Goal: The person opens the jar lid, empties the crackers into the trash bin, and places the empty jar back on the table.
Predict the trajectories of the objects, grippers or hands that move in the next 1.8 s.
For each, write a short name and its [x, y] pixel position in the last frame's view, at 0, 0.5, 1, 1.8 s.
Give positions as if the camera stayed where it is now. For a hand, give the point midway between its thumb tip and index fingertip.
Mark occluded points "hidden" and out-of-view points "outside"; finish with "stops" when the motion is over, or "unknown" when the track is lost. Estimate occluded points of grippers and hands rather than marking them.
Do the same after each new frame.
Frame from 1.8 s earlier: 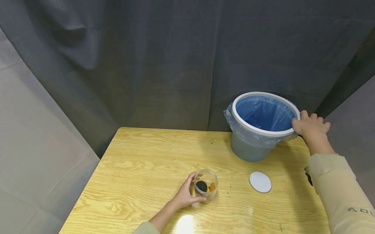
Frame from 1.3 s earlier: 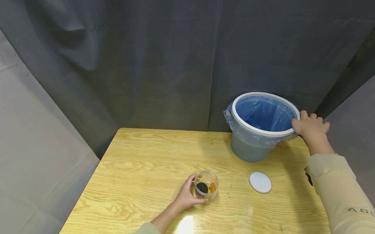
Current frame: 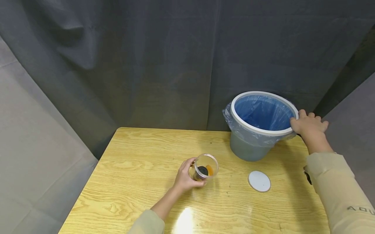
clear plastic jar: [204, 168] [208, 157] [212, 146] [221, 131]
dark and orange crackers: [204, 172] [206, 161] [210, 151] [218, 137]
left hand: [207, 169] [209, 157] [213, 147] [222, 132]

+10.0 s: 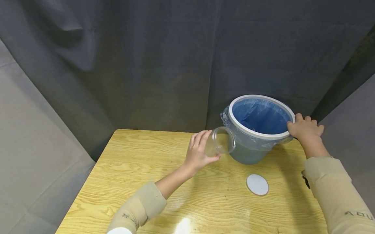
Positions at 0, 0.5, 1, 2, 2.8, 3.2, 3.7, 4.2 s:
clear plastic jar: [220, 142] [213, 158] [208, 165] [203, 176] [200, 180] stops
left hand: [220, 143] [215, 158] [210, 165] [206, 176] [204, 179] [202, 180] stops

